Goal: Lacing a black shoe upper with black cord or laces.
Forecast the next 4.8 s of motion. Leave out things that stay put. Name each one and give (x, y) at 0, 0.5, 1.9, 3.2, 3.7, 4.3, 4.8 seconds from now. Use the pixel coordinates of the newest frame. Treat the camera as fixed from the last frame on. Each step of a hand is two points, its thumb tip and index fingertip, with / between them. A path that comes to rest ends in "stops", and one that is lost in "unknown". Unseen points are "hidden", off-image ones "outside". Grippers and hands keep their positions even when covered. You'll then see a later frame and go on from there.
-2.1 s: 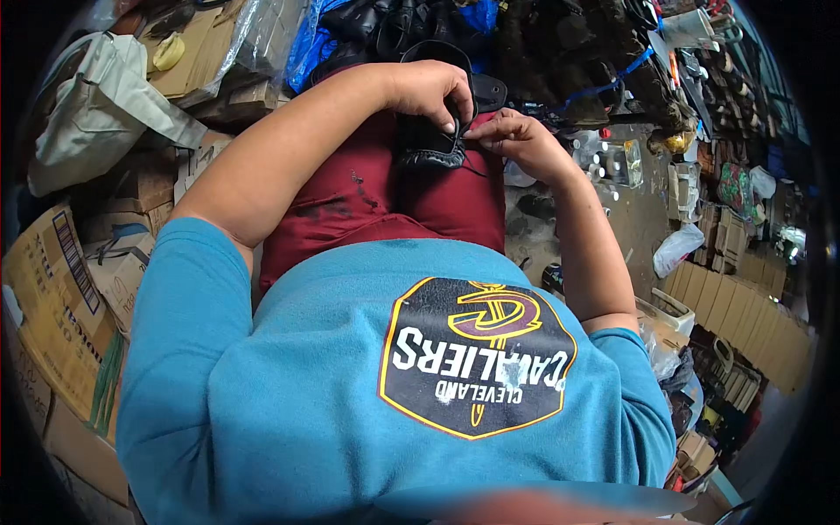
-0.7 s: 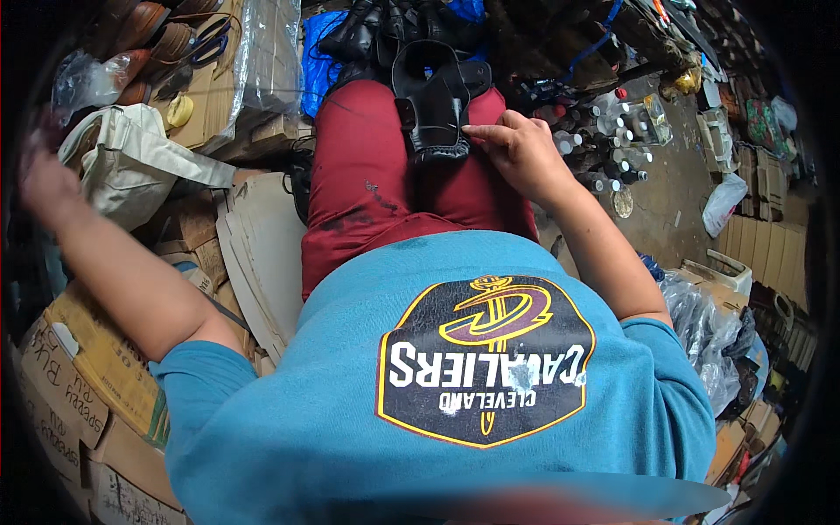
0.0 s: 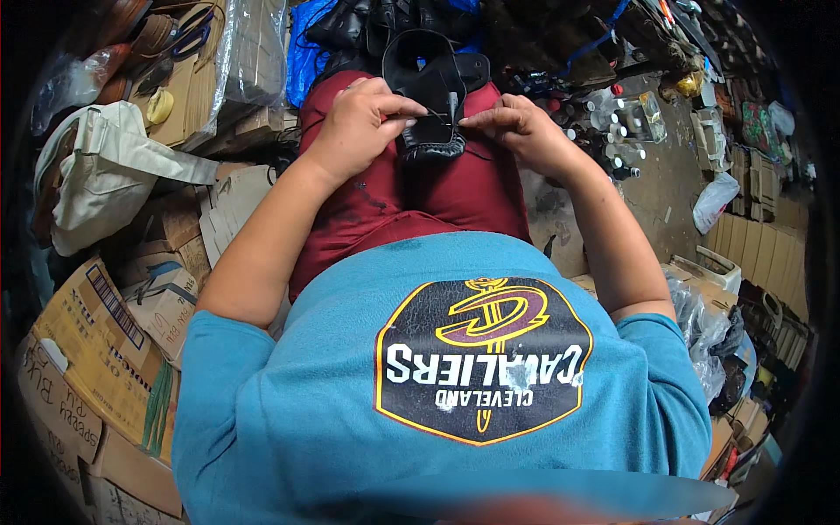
thin black lacing cord: (434, 115) (447, 125) (453, 122) (452, 125) (475, 121) (450, 118) (432, 119)
left hand: (402, 119)/(413, 109) (414, 127)/(430, 119) (436, 133)/(434, 117) (426, 130)/(421, 118) (432, 126)/(436, 122) (418, 132)/(429, 128) (354, 93)/(358, 91)
right hand: (490, 135)/(466, 123) (488, 128)/(464, 120) (469, 127)/(460, 118) (473, 121)/(479, 118) (514, 116)/(521, 112) (477, 128)/(475, 125) (554, 50)/(536, 48)

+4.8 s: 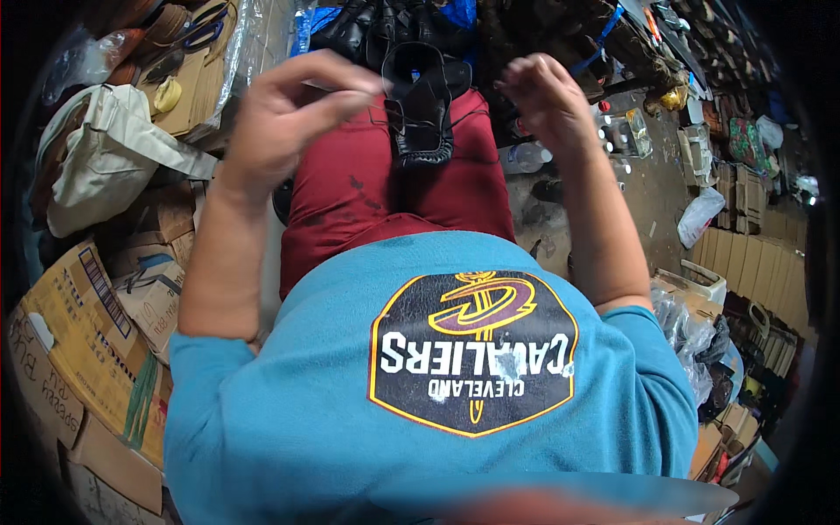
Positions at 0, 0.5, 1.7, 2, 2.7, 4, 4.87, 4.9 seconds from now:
thin black lacing cord: (427, 123) (424, 134) (445, 134) (442, 135) (434, 136) (475, 135) (467, 163) (466, 163)
left hand: (360, 93)/(363, 92) (160, 186)/(153, 182) (426, 136)/(440, 129) (420, 130)/(436, 120) (409, 132)/(416, 108) (449, 105)/(422, 87) (449, 135)/(444, 121) (447, 136)/(443, 122)
right hand: (542, 64)/(526, 62) (627, 205)/(625, 198) (465, 141)/(456, 132) (464, 140)/(452, 141) (459, 142)/(456, 133) (568, 148)/(556, 142) (485, 166)/(477, 157) (484, 164)/(473, 153)

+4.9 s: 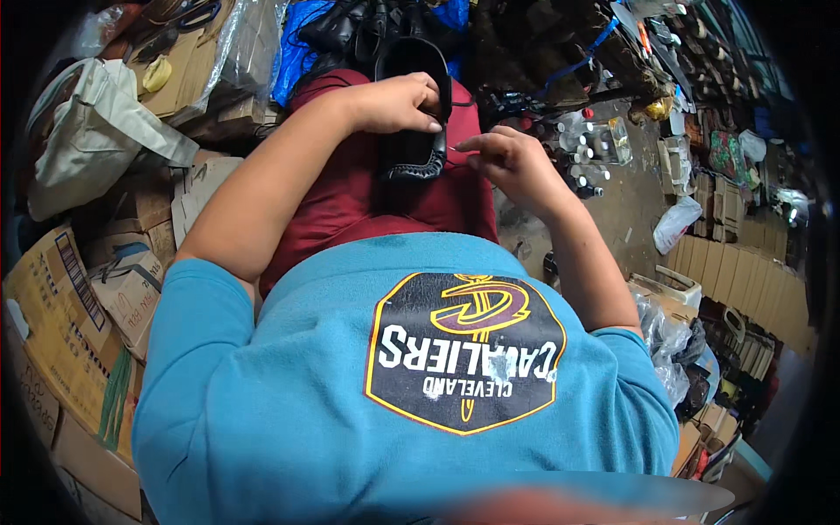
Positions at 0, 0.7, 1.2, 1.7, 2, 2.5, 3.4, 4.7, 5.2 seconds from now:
thin black lacing cord: (455, 160) (447, 143) (441, 144) (415, 142) (430, 145) (432, 146) (432, 145) (431, 135) (458, 129)
left hand: (437, 133)/(433, 119) (436, 129)/(445, 125) (428, 125)/(447, 113) (379, 144)/(391, 136) (399, 148)/(411, 139) (403, 148)/(415, 141) (409, 143)/(419, 136) (390, 135)/(390, 132) (414, 134)/(418, 128)
right hand: (473, 163)/(463, 150) (468, 152)/(454, 139) (451, 150)/(446, 141) (463, 166)/(448, 151) (468, 151)/(449, 143) (465, 151)/(449, 145) (463, 152)/(445, 145) (459, 143)/(464, 141) (489, 100)/(491, 93)

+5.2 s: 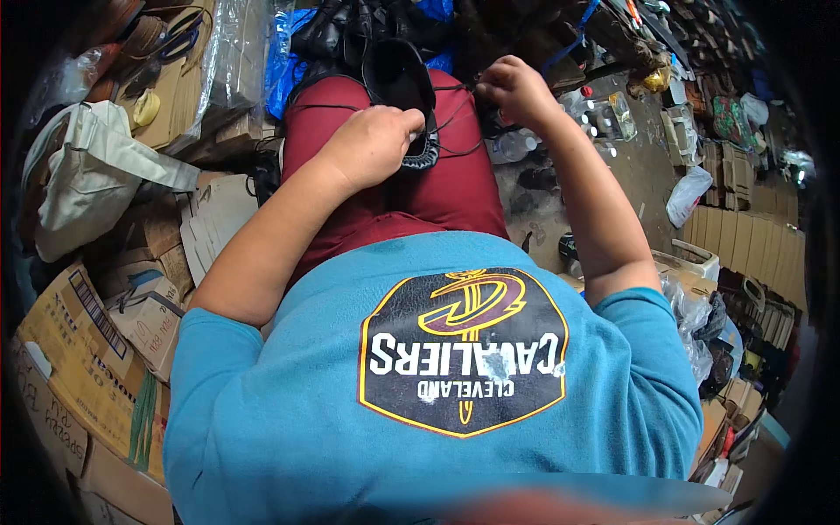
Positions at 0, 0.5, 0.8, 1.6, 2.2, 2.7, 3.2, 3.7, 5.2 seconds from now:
thin black lacing cord: (453, 123) (421, 132) (400, 134) (398, 139) (444, 142) (443, 133) (430, 134) (427, 125) (390, 132)
left hand: (409, 134)/(412, 128) (385, 140)/(396, 137) (281, 155)/(284, 150) (160, 229)/(153, 224) (419, 138)/(415, 117) (420, 134)/(420, 126) (416, 138)/(424, 131) (406, 135)/(421, 125) (258, 85)/(257, 129)
right hand: (481, 90)/(483, 83) (449, 131)/(445, 128) (526, 107)/(524, 104) (643, 186)/(639, 181) (468, 129)/(455, 125) (461, 127)/(448, 119) (447, 144)/(439, 135) (438, 142)/(439, 140) (528, 154)/(541, 163)

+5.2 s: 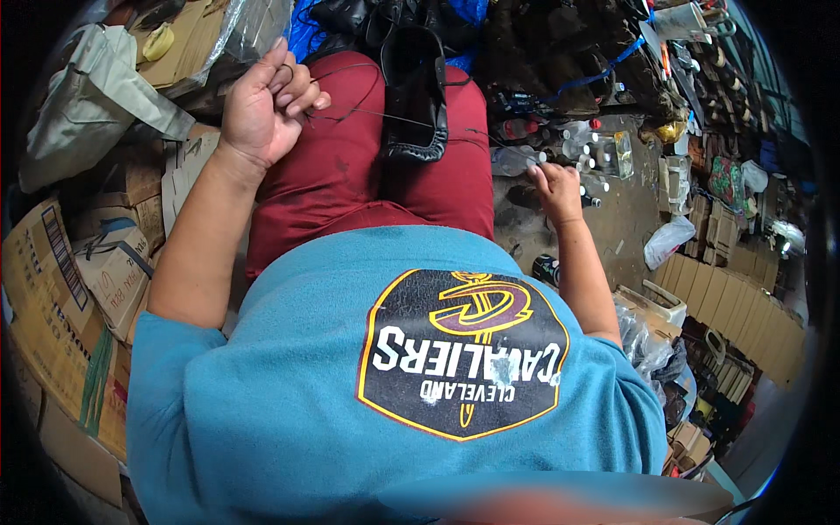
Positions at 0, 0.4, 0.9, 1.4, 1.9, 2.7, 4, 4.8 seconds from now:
thin black lacing cord: (400, 119) (437, 132) (451, 131) (455, 131) (460, 141) (456, 135) (427, 123) (435, 124)
left hand: (281, 40)/(268, 87) (241, 43)/(256, 69) (445, 114)/(442, 66) (450, 125)/(449, 104) (438, 112)/(440, 101) (436, 113)/(445, 108) (394, 119)/(404, 113) (402, 116)/(413, 114)
right hand: (528, 170)/(538, 181) (557, 173)/(547, 175) (461, 139)/(475, 131) (461, 149)/(467, 139) (482, 143)/(470, 131) (470, 129)/(457, 121) (476, 136)/(454, 126) (468, 134)/(449, 122)

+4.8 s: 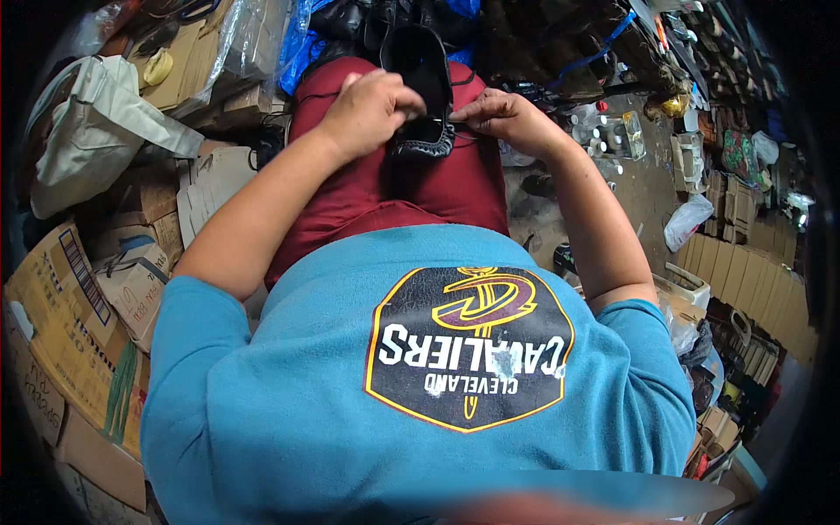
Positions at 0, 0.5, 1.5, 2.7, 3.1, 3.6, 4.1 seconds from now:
thin black lacing cord: (440, 121) (437, 121) (447, 117) (470, 120) (452, 122) (416, 102) (417, 113)
left hand: (406, 115)/(417, 113) (408, 126)/(416, 115) (411, 125)/(420, 111) (416, 124)/(420, 119) (415, 124)/(417, 118) (327, 95)/(331, 89) (194, 161)/(189, 156)
right hand: (473, 128)/(453, 118) (468, 134)/(452, 117) (463, 129)/(449, 112) (524, 105)/(526, 109) (472, 127)/(472, 119) (538, 68)/(528, 75) (591, 166)/(586, 156)

